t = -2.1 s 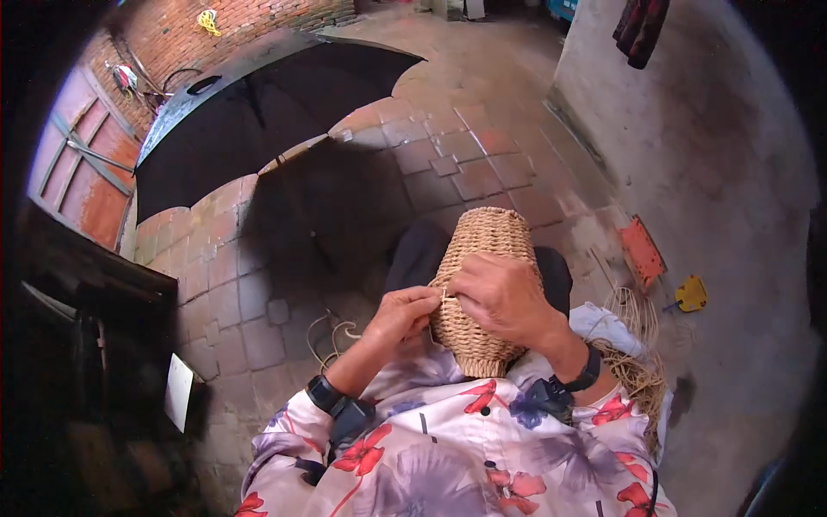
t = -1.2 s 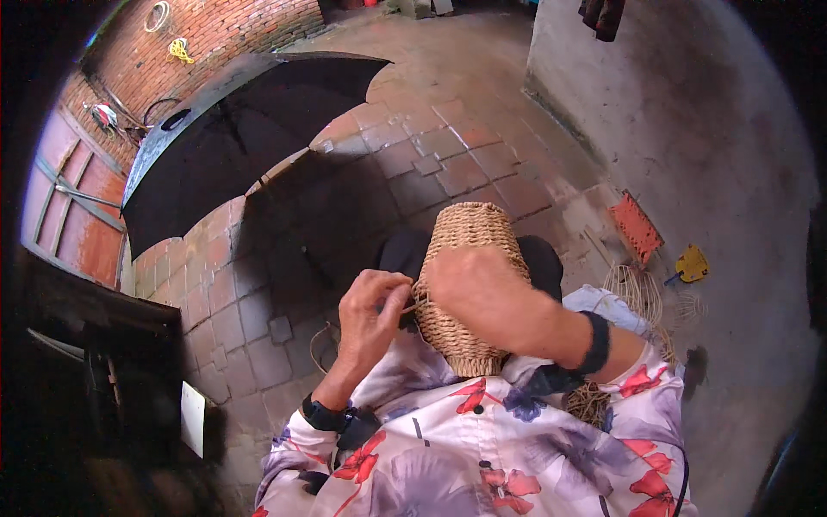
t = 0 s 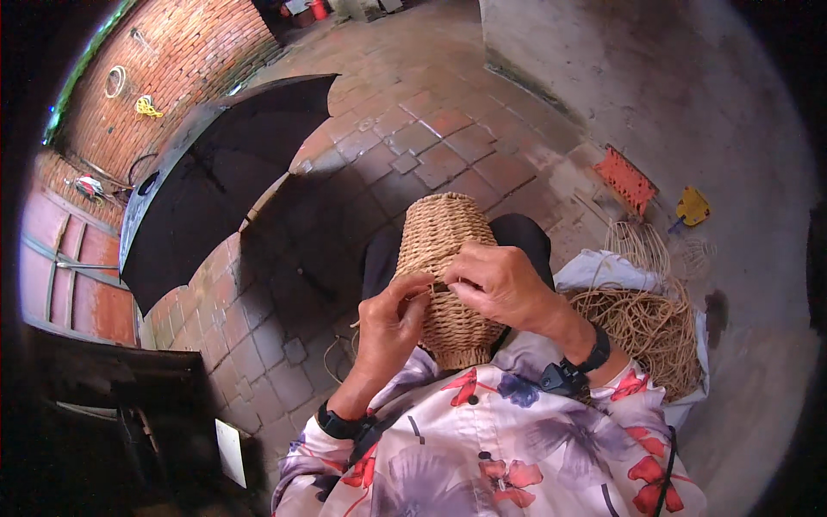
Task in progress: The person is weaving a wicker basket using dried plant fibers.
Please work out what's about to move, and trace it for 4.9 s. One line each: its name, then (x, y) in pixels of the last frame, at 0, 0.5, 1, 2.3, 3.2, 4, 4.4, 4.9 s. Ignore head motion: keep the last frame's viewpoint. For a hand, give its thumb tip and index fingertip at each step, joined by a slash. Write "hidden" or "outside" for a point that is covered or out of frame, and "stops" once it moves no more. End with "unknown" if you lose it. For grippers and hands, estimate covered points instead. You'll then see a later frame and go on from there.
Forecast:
twisted fiber weaving strand: (437, 278) (412, 271) (433, 273) (527, 328) (415, 306) (443, 311) (460, 298) (453, 299)
left hand: (424, 297)/(427, 282) (410, 293)/(407, 274) (397, 282)/(398, 277) (510, 338)/(512, 330) (394, 301)/(396, 298) (494, 390)/(497, 380) (433, 332)/(439, 324) (434, 313)/(441, 304)
right hand: (457, 285)/(456, 279) (438, 295)/(432, 284) (480, 276)/(480, 267) (433, 221)/(451, 207) (479, 218)/(483, 210) (465, 347)/(449, 323) (501, 292)/(494, 282) (475, 313)/(459, 289)

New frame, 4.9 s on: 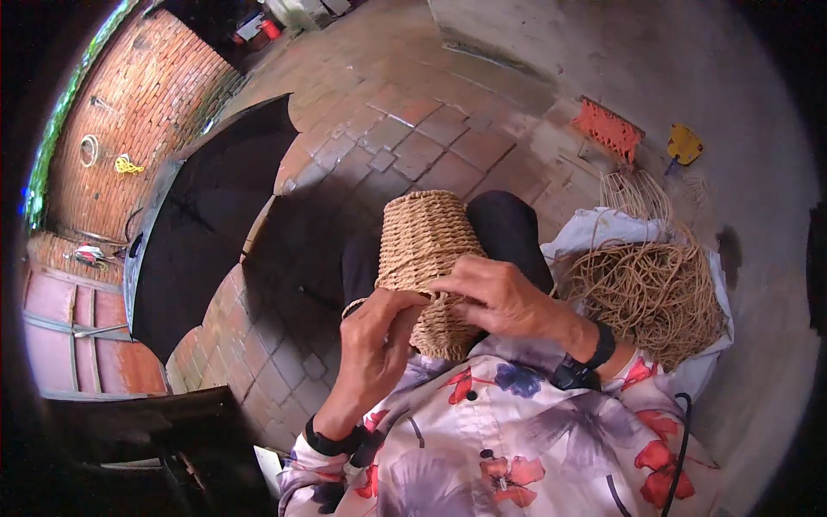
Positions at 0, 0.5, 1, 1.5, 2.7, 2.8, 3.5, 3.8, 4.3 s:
twisted fiber weaving strand: (433, 296) (451, 292) (457, 291) (441, 287) (460, 288) (462, 287) (455, 295) (467, 275) (454, 280)
left hand: (415, 314)/(419, 304) (413, 300)/(415, 295) (426, 300)/(428, 298) (435, 321)/(431, 275) (423, 302)/(423, 293) (421, 303)/(420, 294) (435, 303)/(444, 294) (443, 314)/(458, 278) (443, 316)/(448, 271)
right hand: (460, 304)/(438, 284) (488, 367)/(460, 347) (500, 322)/(479, 303) (456, 301)/(448, 292) (479, 300)/(476, 289) (478, 301)/(475, 289) (485, 304)/(464, 296) (477, 298)/(461, 285) (463, 297)/(461, 287)

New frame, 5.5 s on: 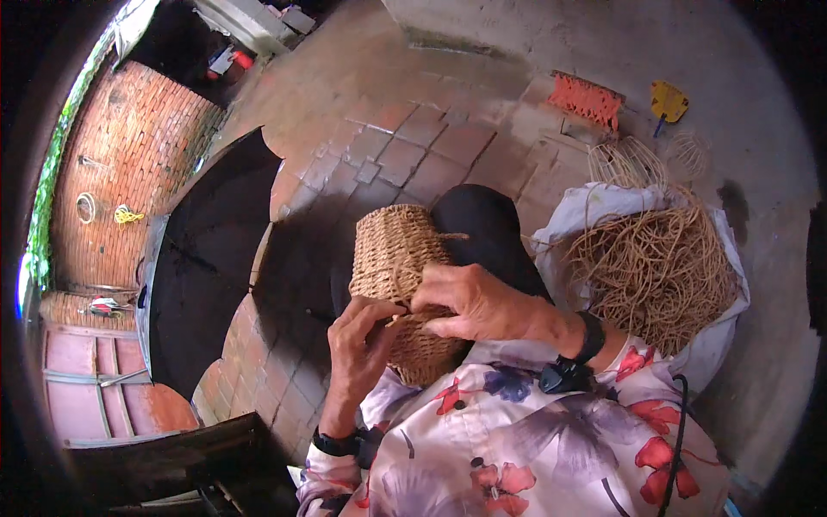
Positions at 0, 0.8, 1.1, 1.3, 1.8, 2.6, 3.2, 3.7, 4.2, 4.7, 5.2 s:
twisted fiber weaving strand: (413, 314) (418, 303) (421, 308) (420, 308) (426, 305) (424, 306) (424, 306) (418, 301) (416, 297) (416, 296) (405, 291)
left hand: (395, 324)/(396, 311) (412, 319)/(403, 308) (413, 319)/(406, 309) (414, 319)/(407, 311) (405, 313)/(400, 305) (407, 313)/(403, 305) (409, 312)/(404, 306) (411, 312)/(407, 302) (416, 315)/(404, 299) (410, 311)/(403, 295) (404, 306)/(401, 297)
right hand: (423, 324)/(423, 308) (422, 302)/(435, 303) (422, 307)/(433, 302) (425, 306)/(431, 300) (444, 293)/(438, 289) (436, 303)/(428, 296) (434, 305)/(431, 297) (425, 301)/(437, 297) (421, 306)/(427, 295) (423, 302)/(431, 293) (412, 290)/(403, 271)

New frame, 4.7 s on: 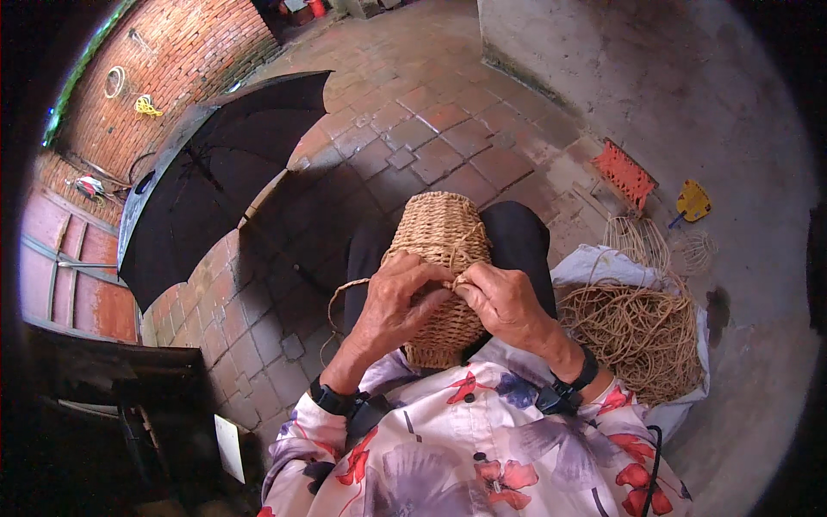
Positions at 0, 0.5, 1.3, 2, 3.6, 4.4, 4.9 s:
left hand: (444, 295)/(444, 277) (443, 287)/(440, 279) (445, 286)/(439, 278) (435, 280)/(435, 276) (440, 271)/(435, 282) (447, 284)/(437, 285) (448, 282)/(434, 282)
right hand: (459, 291)/(468, 285) (462, 274)/(461, 254) (451, 277)/(463, 271) (453, 288)/(448, 276) (454, 282)/(461, 276) (455, 279)/(458, 274) (456, 275)/(471, 275)

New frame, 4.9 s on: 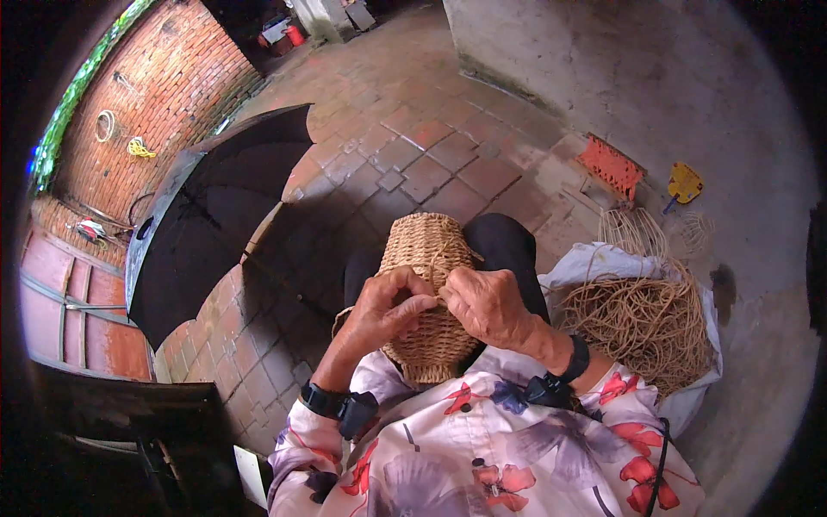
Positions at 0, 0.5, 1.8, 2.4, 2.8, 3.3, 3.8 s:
left hand: (434, 300)/(423, 301) (438, 299)/(433, 299) (436, 300)/(430, 295) (440, 320)/(429, 309) (439, 321)/(429, 312) (433, 322)/(429, 312) (439, 326)/(433, 312)
right hand: (442, 292)/(456, 290) (456, 280)/(461, 270) (459, 317)/(459, 290) (454, 310)/(449, 310) (446, 317)/(446, 318) (453, 315)/(456, 312) (449, 309)/(452, 311)

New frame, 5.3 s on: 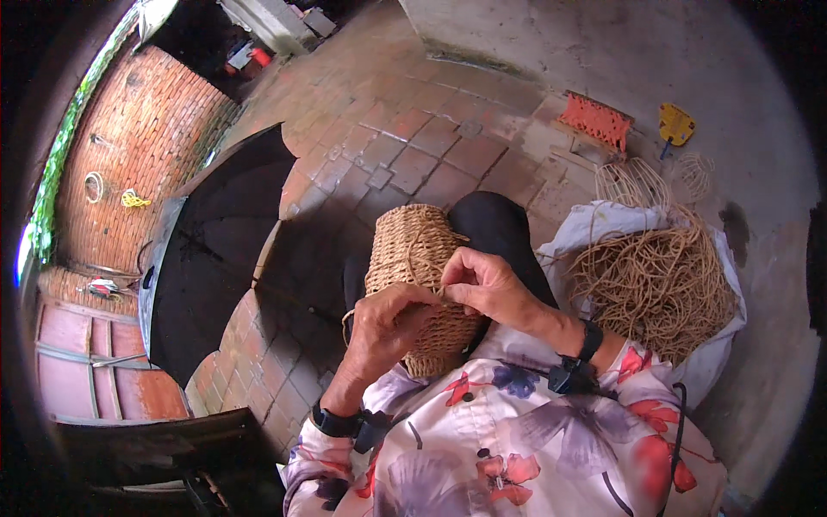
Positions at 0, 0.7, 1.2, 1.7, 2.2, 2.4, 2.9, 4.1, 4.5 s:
twisted fiber weaving strand: (441, 295) (436, 290) (434, 287) (421, 298) (419, 295) (419, 302) (421, 299) (418, 293) (423, 299)
left hand: (431, 314)/(432, 305) (421, 298)/(418, 292) (425, 296)/(421, 293) (395, 312)/(394, 301) (390, 312)/(386, 308) (381, 319)/(378, 312) (384, 320)/(383, 317) (385, 320)/(385, 313) (384, 324)/(379, 318)
right hand: (445, 292)/(447, 284) (446, 300)/(443, 286) (437, 297)/(433, 285) (440, 302)/(447, 294) (435, 301)/(442, 295) (437, 309)/(440, 301) (432, 299)/(439, 294) (432, 304)/(436, 297) (450, 293)/(440, 293)

